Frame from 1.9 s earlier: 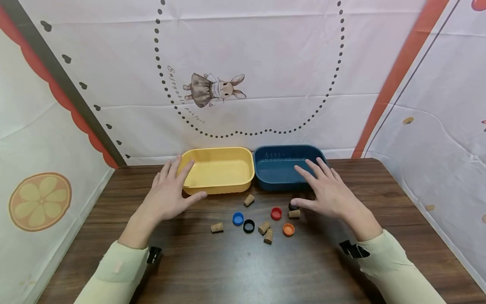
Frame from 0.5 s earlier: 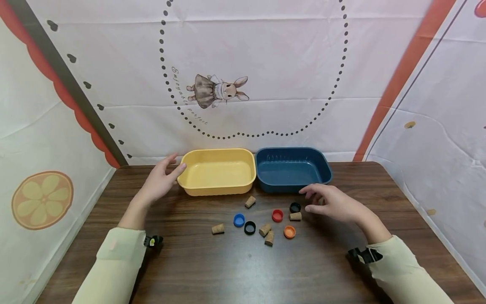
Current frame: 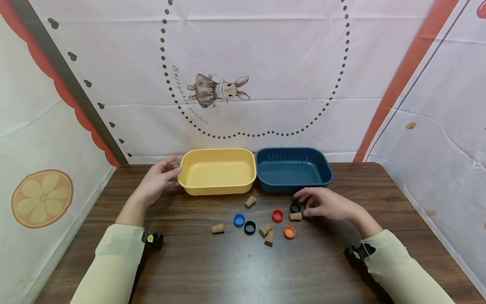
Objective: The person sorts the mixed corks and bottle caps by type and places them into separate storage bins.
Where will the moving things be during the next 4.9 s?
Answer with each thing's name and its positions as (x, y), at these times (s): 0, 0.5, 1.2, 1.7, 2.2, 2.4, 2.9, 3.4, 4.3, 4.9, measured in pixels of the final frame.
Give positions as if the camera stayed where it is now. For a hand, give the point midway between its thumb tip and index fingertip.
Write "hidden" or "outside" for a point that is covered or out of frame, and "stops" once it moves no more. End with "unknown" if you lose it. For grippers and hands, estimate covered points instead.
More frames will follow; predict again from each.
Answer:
black bottle cap: (295, 208) (295, 208) (294, 208) (298, 205) (302, 195) (302, 188) (298, 173) (292, 167) (281, 174) (281, 174)
right hand: (297, 206) (293, 208) (292, 209) (296, 205) (299, 197) (299, 191) (295, 175) (289, 168) (281, 167) (287, 166)

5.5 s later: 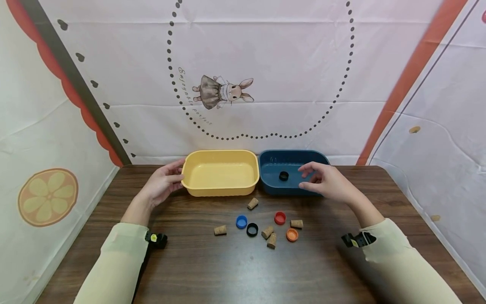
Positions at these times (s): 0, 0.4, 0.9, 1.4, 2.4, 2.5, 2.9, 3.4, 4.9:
cork: (297, 224) (297, 224) (297, 224) (297, 224) (297, 224) (296, 224) (296, 221) (290, 201) (245, 164)
right hand: (296, 179) (298, 188) (296, 202) (296, 214) (297, 225) (297, 225) (297, 221) (291, 204) (244, 166)

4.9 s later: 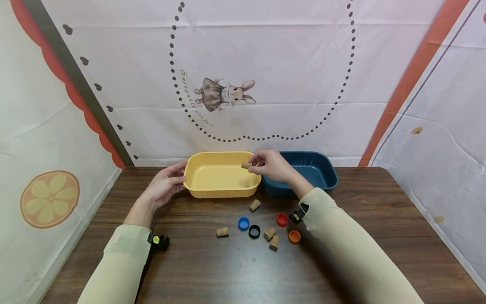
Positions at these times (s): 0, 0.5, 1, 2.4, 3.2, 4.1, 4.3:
cork: (247, 165) (247, 181) stops
right hand: (246, 168) (244, 165) (250, 165) (275, 191) (281, 212) (280, 221) (280, 222)

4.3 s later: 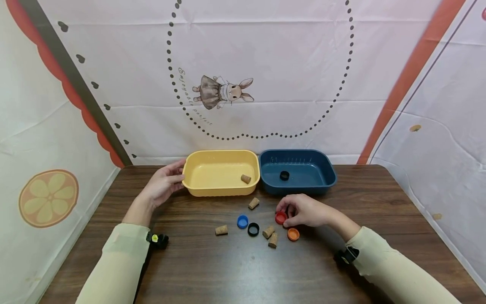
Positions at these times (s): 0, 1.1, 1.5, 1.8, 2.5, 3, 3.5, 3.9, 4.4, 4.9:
red bottle cap: (281, 217) (286, 206) (294, 193) (301, 179) (302, 165) (300, 164) (298, 171) stops
right hand: (279, 220) (283, 208) (291, 195) (298, 182) (300, 167) (298, 165) (299, 162) (299, 161) (301, 166) (300, 176)

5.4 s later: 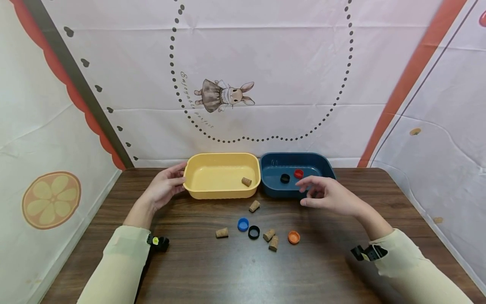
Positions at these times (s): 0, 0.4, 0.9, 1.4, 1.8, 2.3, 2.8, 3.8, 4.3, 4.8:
orange bottle cap: (294, 237) (294, 237) (294, 237) (294, 237) (294, 237) (294, 238) (296, 230) (305, 192) (305, 178) (302, 175)
right hand: (297, 194) (293, 210) (291, 224) (290, 236) (290, 239) (291, 240) (293, 233) (301, 195) (302, 180) (299, 176)

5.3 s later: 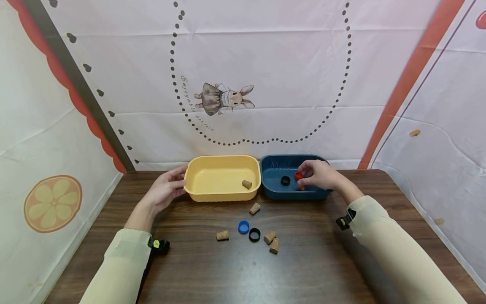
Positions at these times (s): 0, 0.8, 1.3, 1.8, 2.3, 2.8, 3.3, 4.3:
orange bottle cap: (301, 187) hidden hidden (311, 190) stops
cork: (274, 246) (274, 246) (274, 246) (274, 246) (274, 246) (274, 245) (275, 244) (278, 226)
right hand: (296, 178) (292, 179) (284, 197) (280, 227) (274, 243) (272, 246) (273, 247) (276, 229)

